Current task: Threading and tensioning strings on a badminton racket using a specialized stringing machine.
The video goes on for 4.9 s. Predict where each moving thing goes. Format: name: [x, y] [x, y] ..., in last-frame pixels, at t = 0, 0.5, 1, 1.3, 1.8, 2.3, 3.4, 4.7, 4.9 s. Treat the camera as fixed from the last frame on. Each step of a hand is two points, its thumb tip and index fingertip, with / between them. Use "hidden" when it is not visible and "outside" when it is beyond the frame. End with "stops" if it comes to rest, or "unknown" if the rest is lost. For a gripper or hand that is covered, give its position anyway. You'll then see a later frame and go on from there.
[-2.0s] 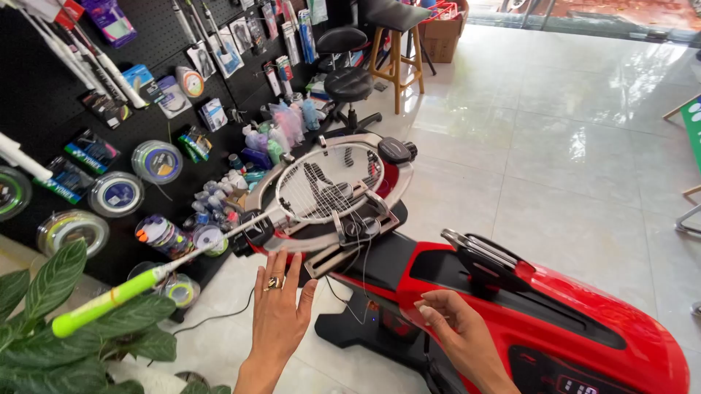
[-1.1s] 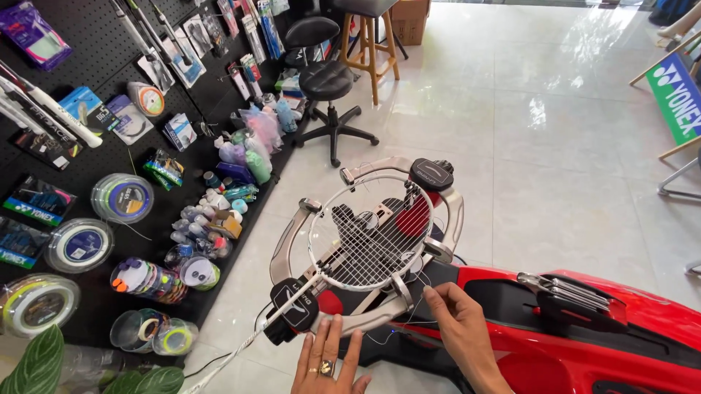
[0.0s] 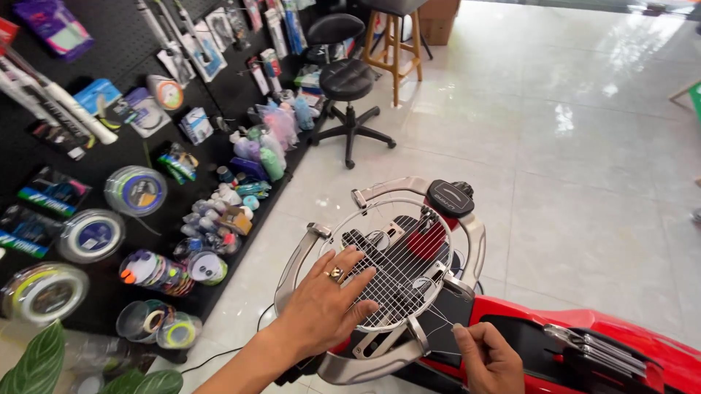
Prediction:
white badminton racket with green grip: [381, 274] [373, 261] [372, 253] [371, 259] [359, 260] [359, 255] [369, 267] [380, 263] [381, 261]
silver racket mounting turntable: [381, 282] [372, 268] [369, 264] [371, 262] [362, 261] [362, 253] [371, 266] [379, 273] [380, 269]
thin white racket string: [440, 316] [448, 319] [490, 331] [507, 330] [503, 319] [501, 319] [495, 317] [467, 315] [471, 313]
left hand: [375, 305]/[369, 269] [373, 296]/[372, 260] [377, 303]/[375, 257] [376, 311]/[380, 271] [369, 312]/[368, 273] [365, 305]/[363, 271] [387, 309]/[379, 275] [404, 301]/[392, 261] [406, 300]/[394, 261]
right hand: [459, 331]/[462, 345] [478, 335]/[477, 340] [574, 373]/[573, 371] [640, 386]/[634, 390] [649, 367]/[648, 376] [655, 374]/[658, 379] [665, 382]/[664, 387] [489, 361]/[511, 350] [488, 363]/[506, 343]

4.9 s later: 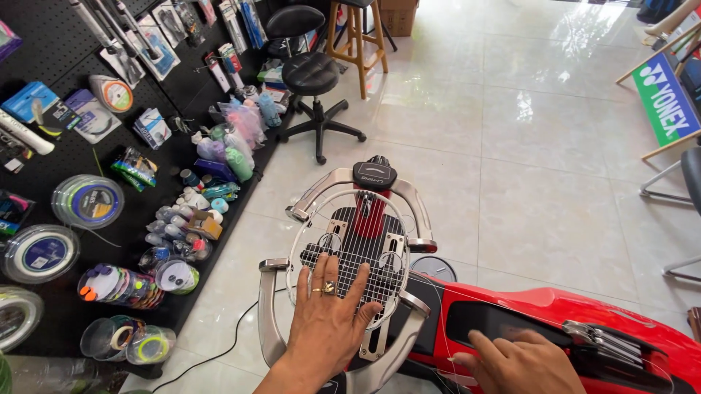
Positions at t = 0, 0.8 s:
white badminton racket with green grip: [348, 265] [347, 284]
silver racket mounting turntable: [348, 274] [351, 295]
thin white racket string: [444, 306] [439, 320]
left hand: [377, 304]/[362, 264] [245, 305]/[249, 296]
right hand: [463, 356]/[479, 333] [480, 383]/[482, 351]

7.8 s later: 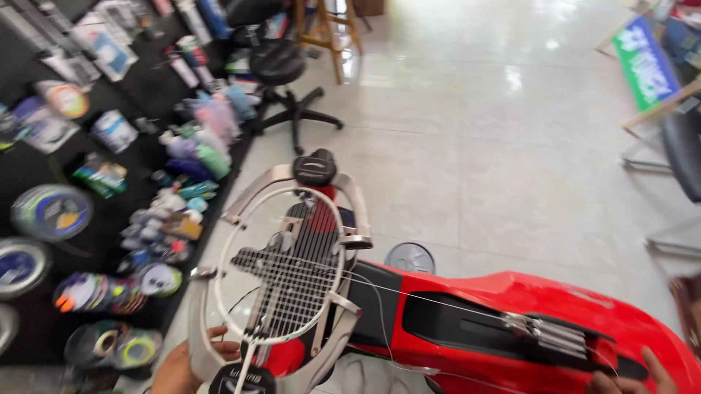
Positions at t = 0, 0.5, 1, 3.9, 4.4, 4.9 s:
white badminton racket with green grip: hidden [290, 258] [281, 254] hidden [335, 257] [333, 257]
silver racket mounting turntable: hidden [297, 268] [304, 258] hidden [330, 273] [327, 272]
thin white racket string: [422, 299] [422, 299] [422, 299] [482, 344] [386, 283] [375, 283]

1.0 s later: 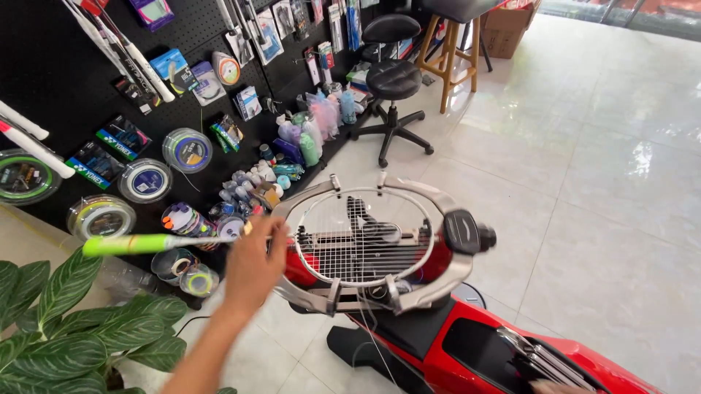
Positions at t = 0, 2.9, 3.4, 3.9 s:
white badminton racket with green grip: [353, 236] hidden [395, 256] [394, 256]
silver racket mounting turntable: [370, 246] hidden [387, 269] [384, 267]
thin white racket string: [375, 339] [518, 376] [451, 292] [441, 289]

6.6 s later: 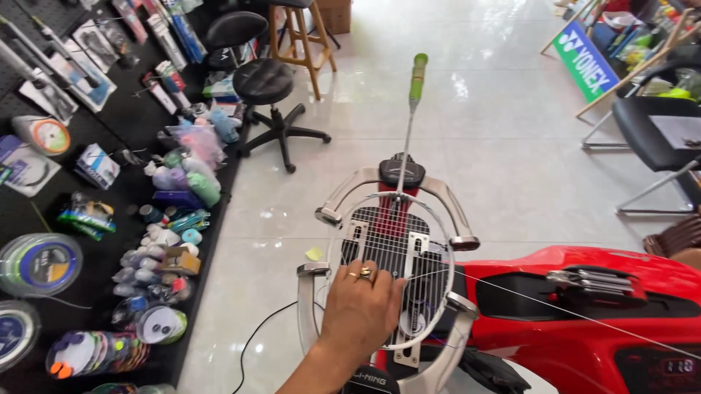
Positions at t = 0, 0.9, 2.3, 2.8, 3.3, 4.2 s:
white badminton racket with green grip: [391, 263] [397, 258] [402, 253] [396, 255] [385, 257] [416, 261]
silver racket mounting turntable: [388, 280] [394, 278] [398, 273] [391, 272] [378, 276] [411, 280]
thin white racket string: [537, 305] [453, 269] [476, 277] [499, 305] [485, 309] [496, 356]
left hand: [401, 283]/[384, 292] [317, 232]/[307, 222] [412, 295]/[384, 290] [418, 305]/[391, 265] [419, 298]/[389, 252] [456, 327]/[439, 297]
right hand: [570, 303]/[554, 278] [471, 274]/[461, 269] [508, 297]/[500, 282] [561, 325]/[556, 314] [541, 340]/[538, 330] [543, 343]/[534, 329]

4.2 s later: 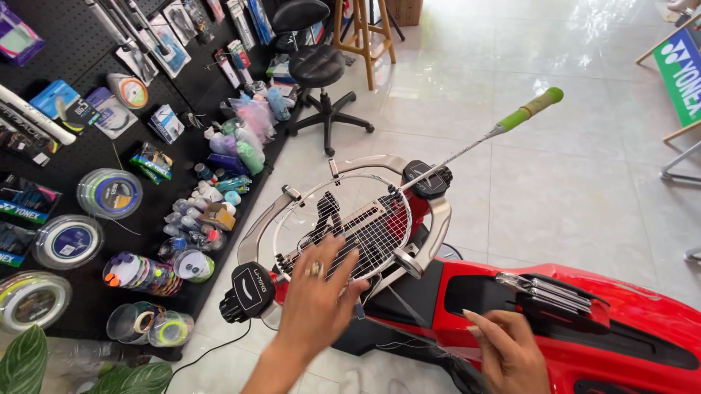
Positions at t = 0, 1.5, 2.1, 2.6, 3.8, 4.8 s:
thin white racket string: [422, 334] [359, 291] [354, 290] [351, 291] [345, 285] [348, 280]
left hand: [363, 285]/[357, 258] [360, 299]/[352, 303] [356, 302]/[348, 303] [354, 300]/[345, 303] [355, 295]/[344, 293] [355, 310]/[342, 272]
right hand: [471, 332]/[465, 317] [366, 305]/[351, 275] [365, 309]/[347, 280] [361, 311]/[346, 281] [357, 321]/[345, 281] [359, 337]/[342, 285]

